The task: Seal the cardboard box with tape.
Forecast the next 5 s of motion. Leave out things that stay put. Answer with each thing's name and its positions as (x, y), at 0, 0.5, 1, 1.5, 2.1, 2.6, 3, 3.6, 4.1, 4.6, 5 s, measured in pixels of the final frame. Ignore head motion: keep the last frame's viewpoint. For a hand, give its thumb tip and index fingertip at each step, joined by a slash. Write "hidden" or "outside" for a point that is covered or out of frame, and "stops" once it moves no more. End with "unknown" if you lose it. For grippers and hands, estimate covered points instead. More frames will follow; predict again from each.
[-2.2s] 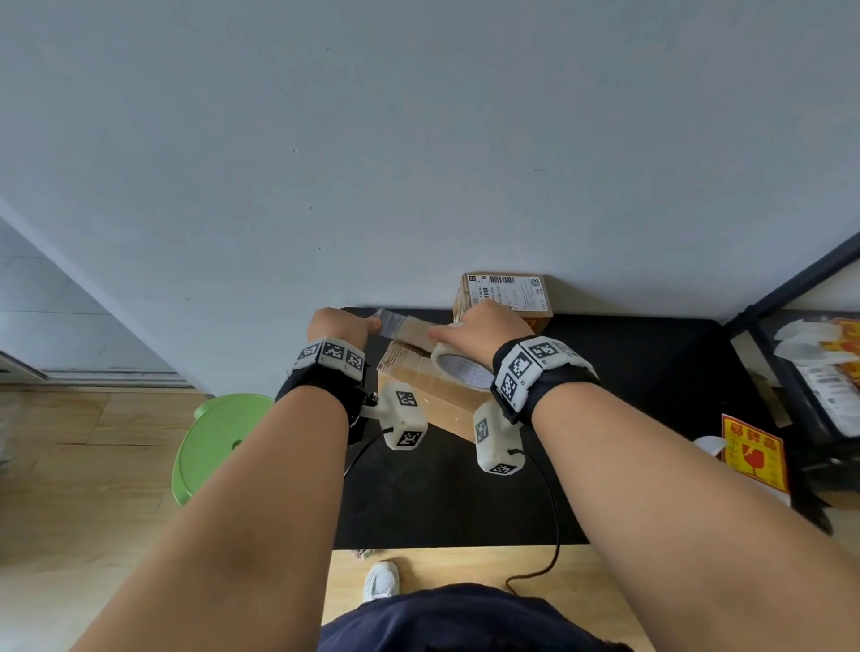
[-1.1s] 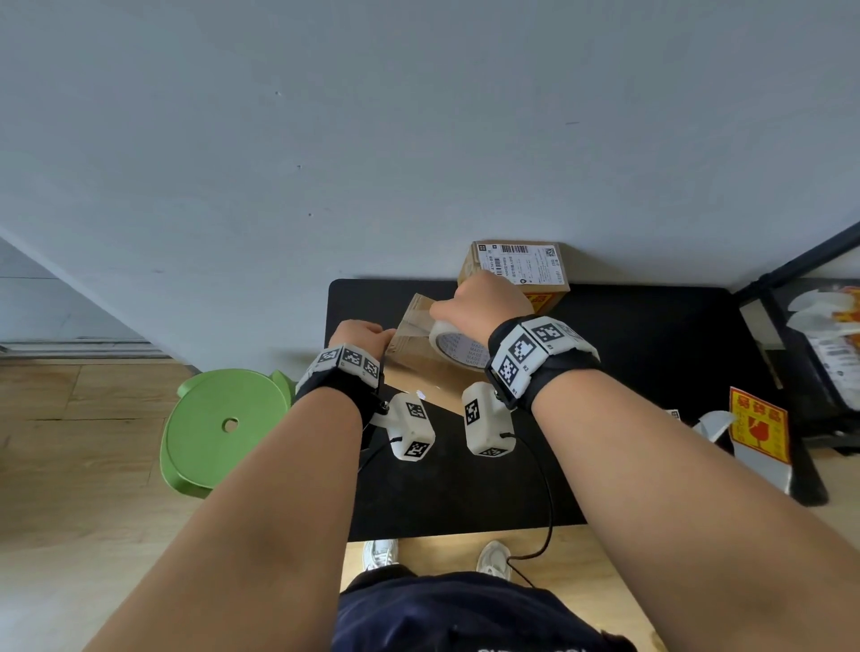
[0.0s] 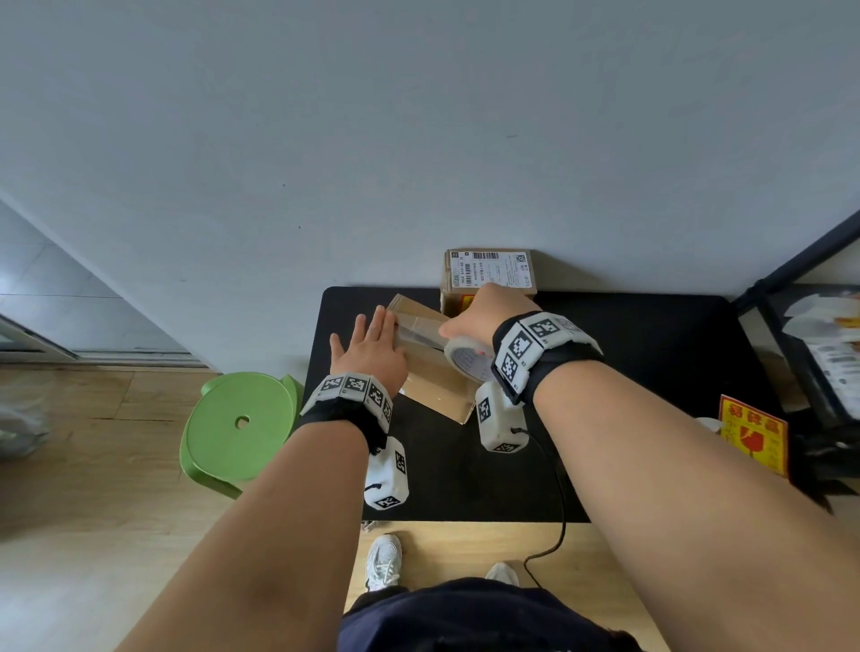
plain brown cardboard box: (427, 360) (431, 358) (437, 356) (427, 353) (410, 368) stops
roll of clear packing tape: (469, 356) (491, 353) (534, 402) (524, 398) (510, 369) (502, 369) (525, 369) stops
yellow and black utility knife: hidden (581, 466) (581, 466) (581, 466) (581, 466) (579, 446) (577, 431) (574, 410) (583, 358) (546, 407) (535, 403)
left hand: (395, 345)/(388, 311) (404, 353)/(406, 311) (406, 353)/(406, 314) (467, 360)/(452, 322) (467, 353)/(433, 337) (467, 357)/(458, 323) (488, 350)/(463, 321) (480, 351)/(461, 314) (472, 352)/(465, 317) (470, 364)/(464, 331) (469, 365)/(462, 333)
right hand: (449, 330)/(473, 328) (469, 317)/(481, 322) (500, 368)/(527, 378) (493, 370)/(522, 385) (492, 353)/(499, 358) (480, 353)/(497, 364) (554, 347)/(548, 348) (557, 441)/(572, 406) (553, 367)/(558, 350) (503, 399)/(504, 354) (499, 405)/(503, 351)

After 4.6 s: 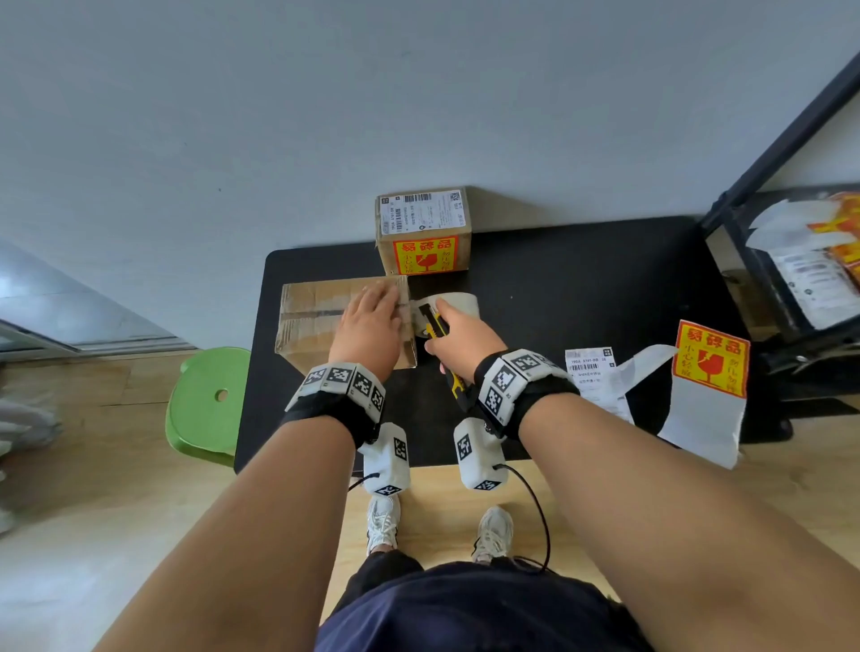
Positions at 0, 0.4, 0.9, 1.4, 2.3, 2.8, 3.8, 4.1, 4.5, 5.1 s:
roll of clear packing tape: (450, 309) (450, 309) (450, 309) (450, 309) (430, 303) (468, 307) (499, 308) (502, 311) (508, 310) (484, 326)
yellow and black utility knife: (441, 343) (431, 341) (478, 328) (514, 339) (524, 384) stops
left hand: (394, 311)/(390, 279) (395, 312)/(389, 281) (395, 307)/(393, 280) (392, 308)/(394, 285) (415, 311)/(395, 292) (421, 301)/(401, 280) (466, 296)/(467, 299) (468, 290)/(469, 296) (474, 276)/(475, 282) (448, 268)/(451, 278)
right hand: (430, 343)/(435, 299) (429, 350)/(435, 296) (463, 325)/(469, 320) (520, 360)/(518, 325) (419, 308)/(413, 296) (458, 311)/(453, 285) (513, 302)/(497, 272) (508, 306)/(495, 272) (493, 307)/(494, 286) (473, 298)/(496, 276)

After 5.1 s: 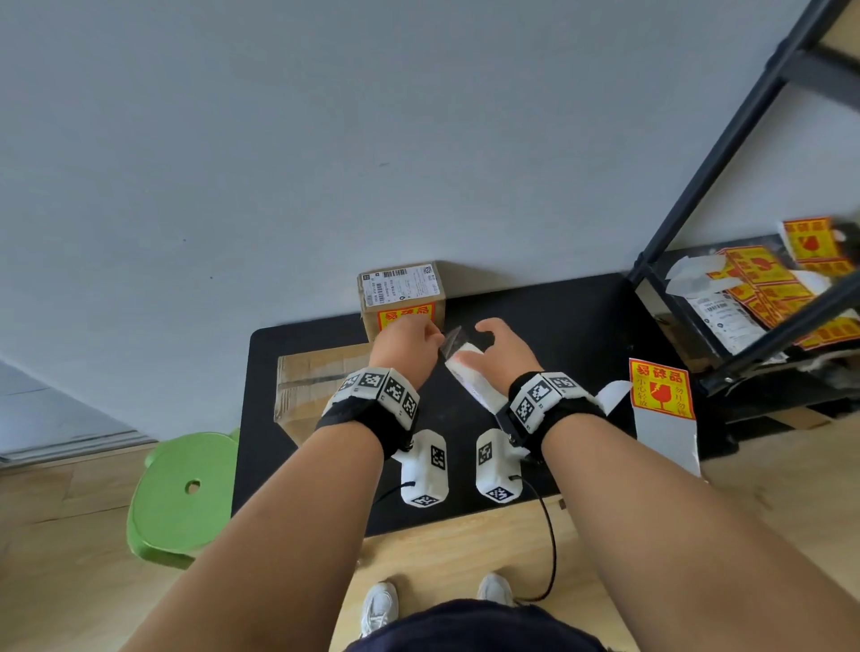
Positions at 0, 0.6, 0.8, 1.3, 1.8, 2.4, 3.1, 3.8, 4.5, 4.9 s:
plain brown cardboard box: (320, 387) (352, 384) (350, 385) (373, 389) (371, 389) (371, 389) (371, 389) (371, 389) (380, 389) (386, 396)
roll of clear packing tape: (473, 375) (447, 390) (445, 396) (458, 396) (466, 397) (484, 407) (452, 404) (437, 404) (437, 403) (449, 393)
left hand: (436, 329)/(439, 337) (386, 376)/(380, 323) (362, 414)/(369, 342) (405, 393)/(377, 347) (431, 345)/(428, 354) (409, 335)/(407, 347) (371, 322)/(373, 337) (376, 337)/(367, 349) (388, 344)/(384, 347) (382, 348)/(376, 353)
right hand: (458, 353)/(474, 333) (446, 348)/(444, 359) (444, 352)/(444, 363) (451, 349)/(452, 360) (454, 347)/(465, 358) (462, 373)/(485, 395) (442, 372)/(463, 385) (429, 374)/(452, 388) (428, 373)/(451, 391) (448, 381)/(457, 391)

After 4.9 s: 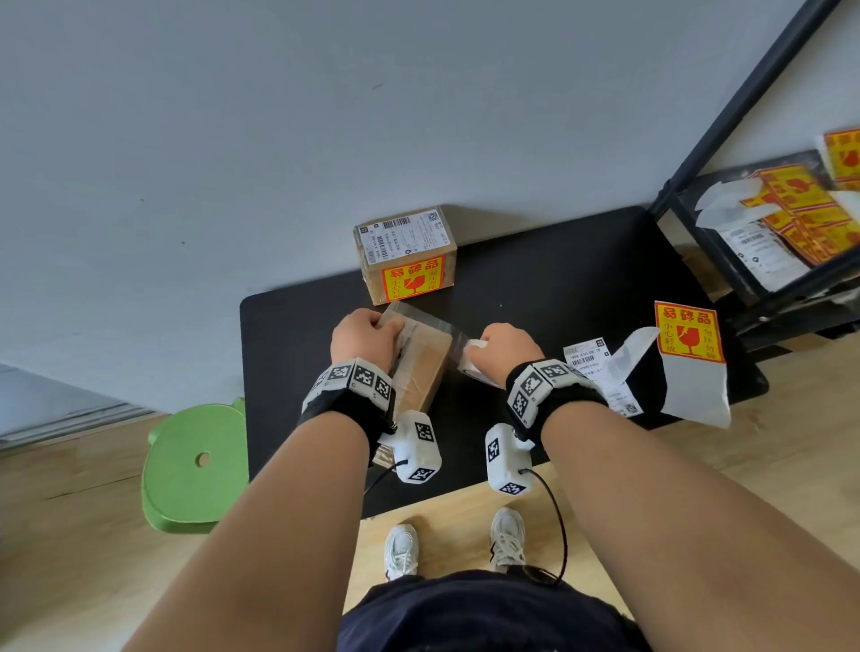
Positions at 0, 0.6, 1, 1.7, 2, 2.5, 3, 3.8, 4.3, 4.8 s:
plain brown cardboard box: (408, 371) (418, 378) (406, 387) (408, 396) (407, 391) (409, 392) (412, 402) stops
roll of clear packing tape: (477, 362) (461, 339) (476, 351) (463, 328) stops
yellow and black utility knife: hidden hidden hidden hidden (515, 352) (518, 342) (468, 338) (467, 364) (454, 359) (515, 327)
left hand: (394, 313)/(386, 319) (389, 320)/(378, 331) (441, 345)/(444, 341) (425, 361)/(431, 329) (435, 356)/(432, 338) (434, 353)/(431, 338) (421, 355)/(417, 333) (416, 359)/(412, 324) (414, 358)/(414, 326) (416, 348)/(417, 342)
right hand: (470, 344)/(479, 354) (461, 329)/(464, 325) (481, 325)/(480, 308) (487, 332)/(469, 305) (516, 367)/(520, 347) (517, 356)/(520, 335) (452, 338)/(445, 319) (451, 346)/(449, 313) (449, 362)/(450, 311) (510, 334)/(506, 334)

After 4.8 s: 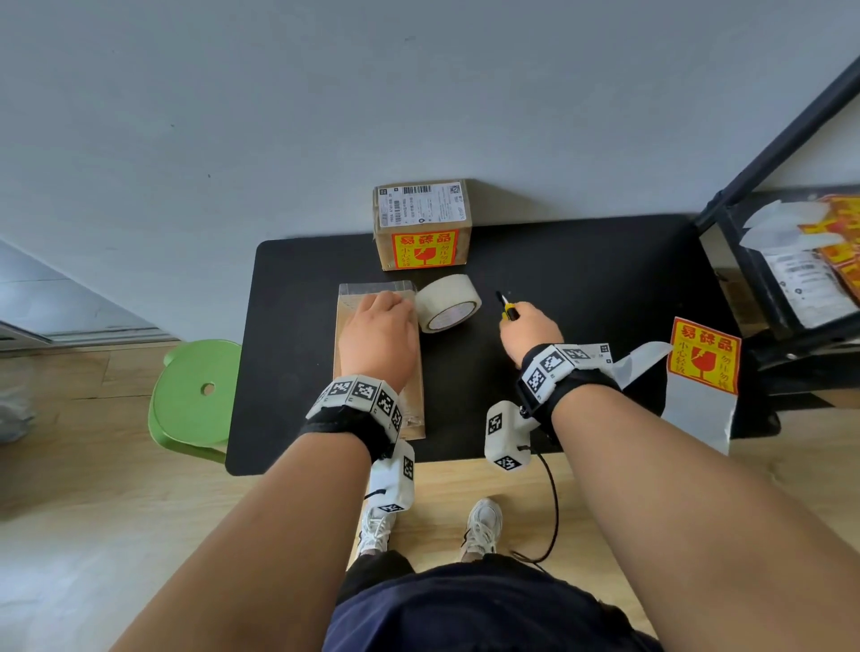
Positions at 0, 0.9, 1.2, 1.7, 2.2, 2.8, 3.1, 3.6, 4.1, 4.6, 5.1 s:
plain brown cardboard box: (378, 359) (381, 347) (378, 347) (373, 349) (381, 352) (385, 356) (386, 358) (387, 359) (391, 364) (391, 366) (380, 325)
roll of clear packing tape: (447, 302) (441, 297) (439, 301) (481, 301) (488, 312) stops
yellow and black utility knife: (509, 312) (526, 367) stops
left hand: (405, 314)/(410, 309) (419, 289)/(330, 277) (418, 292)/(330, 272) (417, 304)/(340, 268) (398, 281)/(326, 273) (352, 318)/(357, 304) (351, 315)/(363, 301) (351, 311)/(340, 287) (351, 304)/(373, 293) (372, 308)/(379, 302) (324, 289)/(330, 296)
right hand: (508, 320)/(505, 320) (447, 278)/(439, 257) (442, 292)/(436, 285) (483, 311)/(485, 309) (478, 329)/(475, 312) (412, 295)/(412, 300) (413, 297)/(411, 294) (410, 295)/(420, 275) (420, 299)/(399, 294) (420, 301)/(408, 301) (419, 295)/(430, 299)

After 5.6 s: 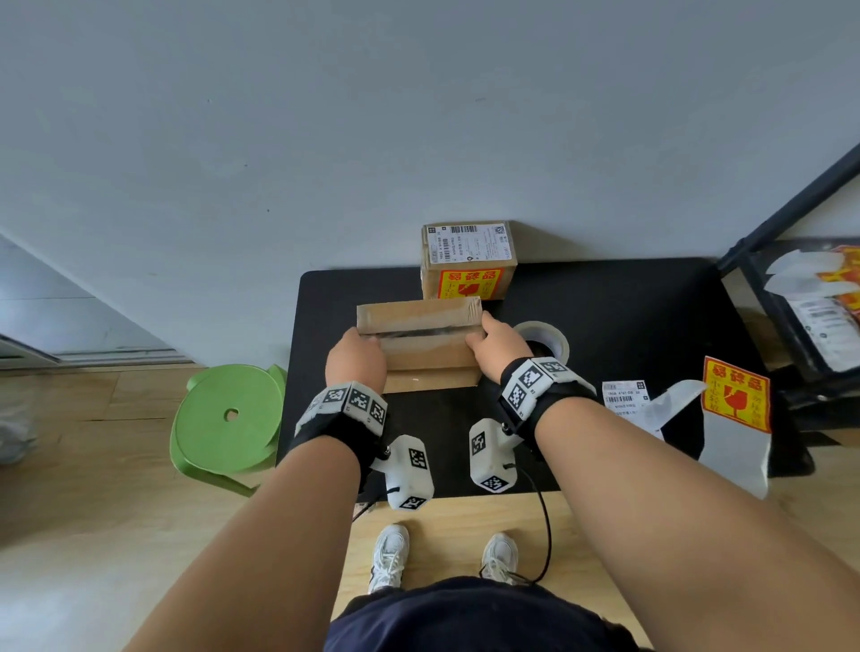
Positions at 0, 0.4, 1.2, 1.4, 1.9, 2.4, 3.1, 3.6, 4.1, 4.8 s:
plain brown cardboard box: (421, 343) (427, 342) (421, 340) (423, 343) (413, 341) (413, 341) (413, 341) (413, 341) (425, 340) (431, 363)
roll of clear packing tape: (542, 345) (542, 345) (539, 348) (537, 338) (553, 319) (573, 326) (577, 344) (588, 366) (559, 377) (554, 384)
left hand: (365, 340)/(368, 344) (381, 342)/(362, 299) (493, 344)/(455, 301) (473, 317)/(461, 293) (537, 305)/(532, 289) (556, 299)/(552, 291) (544, 297)/(546, 301) (545, 305)/(550, 311) (483, 355)/(467, 286) (514, 334)/(495, 312)
right hand: (472, 333)/(484, 309) (476, 327)/(488, 313) (548, 372)/(537, 366) (551, 356)/(549, 337) (574, 321)/(557, 321) (585, 326)/(570, 325) (570, 325)/(569, 330) (571, 335)/(571, 332) (551, 328)/(547, 342) (543, 328)/(540, 341)

